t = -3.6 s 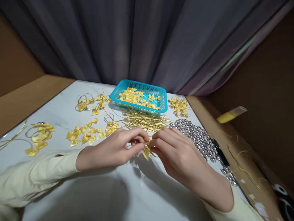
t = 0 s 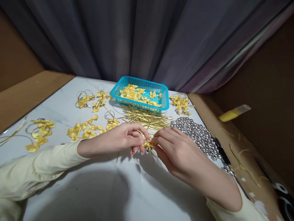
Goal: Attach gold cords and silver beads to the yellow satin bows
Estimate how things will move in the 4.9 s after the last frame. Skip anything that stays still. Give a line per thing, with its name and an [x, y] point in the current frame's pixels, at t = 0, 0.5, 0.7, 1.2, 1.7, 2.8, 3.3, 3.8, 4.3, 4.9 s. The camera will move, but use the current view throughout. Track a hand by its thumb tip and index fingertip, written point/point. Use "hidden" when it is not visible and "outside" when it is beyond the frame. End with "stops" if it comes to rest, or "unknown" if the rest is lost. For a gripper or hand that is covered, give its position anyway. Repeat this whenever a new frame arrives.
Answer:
yellow satin bow with gold cord and silver bead: [148, 145] [153, 142] [152, 143] [151, 140] [149, 128] [143, 137] [144, 138] [146, 136] [145, 135] [147, 143]
left hand: [147, 141]/[151, 141] [147, 142]/[151, 137] [150, 138]/[148, 138] [148, 135]/[145, 138] [147, 119]/[144, 129] [143, 139]/[129, 149] [143, 136]/[138, 147] [142, 139]/[134, 151] [140, 145]/[131, 152] [138, 147]/[128, 155]
right hand: [157, 147]/[153, 150] [158, 141]/[154, 146] [155, 141]/[151, 147] [155, 141]/[152, 147] [156, 139]/[150, 136] [149, 145]/[145, 140] [153, 138]/[147, 137] [157, 137]/[154, 139] [151, 138]/[146, 142] [154, 143]/[151, 149]

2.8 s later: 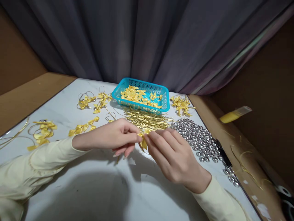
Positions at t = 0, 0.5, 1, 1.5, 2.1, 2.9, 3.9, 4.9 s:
yellow satin bow with gold cord and silver bead: [144, 139] [144, 139] [146, 138] [145, 137] [147, 144] [146, 137] [146, 143] [145, 142]
left hand: [144, 140]/[130, 151] [144, 137]/[139, 149] [143, 140]/[135, 152] [140, 147]/[132, 154] [139, 148]/[129, 157] [144, 145]/[133, 154] [144, 148]/[132, 159] [145, 151]/[134, 160]
right hand: [150, 147]/[146, 141] [153, 139]/[148, 139] [157, 138]/[155, 141] [151, 140]/[146, 144] [154, 144]/[152, 151] [151, 139]/[146, 142] [154, 143]/[154, 147] [153, 148]/[148, 157]

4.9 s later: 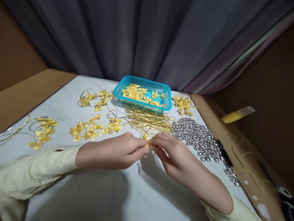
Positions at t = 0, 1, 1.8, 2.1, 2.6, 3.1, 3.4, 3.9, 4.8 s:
yellow satin bow with gold cord and silver bead: [147, 141] [147, 150] [148, 153] [148, 147] [145, 151] [148, 144] [150, 142] [150, 143] [152, 140]
left hand: [148, 150]/[135, 159] [149, 155]/[149, 146] [146, 149]/[148, 152] [147, 145]/[152, 149] [148, 154]/[139, 154] [149, 149]/[139, 155] [150, 149]/[143, 152] [149, 149]/[139, 155] [138, 153]/[123, 167]
right hand: [155, 147]/[150, 156] [156, 151]/[151, 159] [154, 151]/[149, 159] [158, 146]/[151, 152] [155, 150]/[151, 158] [157, 145]/[152, 150] [158, 146]/[152, 151] [159, 145]/[154, 150] [160, 142]/[159, 149]

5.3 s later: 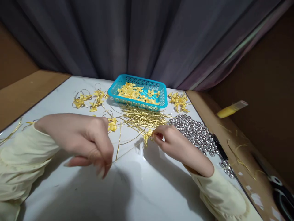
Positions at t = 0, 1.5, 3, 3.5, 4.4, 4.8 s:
yellow satin bow with gold cord and silver bead: [148, 137] [157, 143] [156, 152] [157, 150] [157, 147] [153, 152]
right hand: [157, 136]/[159, 145] [161, 149]/[156, 153] [162, 153]/[155, 152] [165, 154]/[154, 149] [162, 148]/[155, 147] [158, 147]/[153, 149]

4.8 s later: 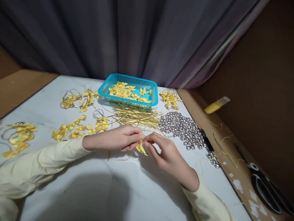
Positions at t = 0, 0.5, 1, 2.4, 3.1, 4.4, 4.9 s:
yellow satin bow with gold cord and silver bead: [142, 148] [141, 147] [143, 146] [145, 143] [146, 140] [145, 143] [143, 141]
left hand: [146, 138]/[137, 146] [146, 135]/[139, 144] [145, 137]/[138, 146] [136, 142]/[141, 148] [136, 136]/[142, 142] [138, 139]/[141, 147] [144, 134]/[138, 143]
right hand: [147, 143]/[143, 145] [147, 142]/[142, 142] [147, 140]/[144, 143] [149, 138]/[144, 141] [151, 137]/[146, 134] [151, 146]/[144, 146] [152, 137]/[150, 142]

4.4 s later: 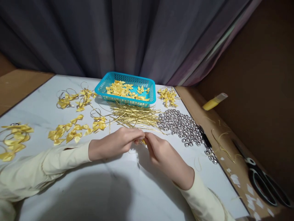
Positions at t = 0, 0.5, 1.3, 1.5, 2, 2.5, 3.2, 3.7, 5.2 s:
yellow satin bow with gold cord and silver bead: [143, 141] [141, 139] [141, 141] [141, 143] [141, 144] [142, 144] [144, 141] [145, 139] [145, 134]
left hand: [136, 137]/[139, 145] [142, 132]/[136, 141] [144, 134]/[138, 145] [144, 135]/[138, 146] [143, 137]/[137, 147] [142, 139]/[139, 151] [144, 135]/[140, 147] [143, 138]/[143, 150] [144, 138]/[143, 151]
right hand: [149, 144]/[142, 144] [150, 135]/[148, 139] [146, 141]/[149, 148] [147, 143]/[146, 148] [145, 141]/[144, 148] [145, 139]/[144, 150] [149, 141]/[147, 139] [151, 137]/[149, 141] [155, 137]/[148, 139]

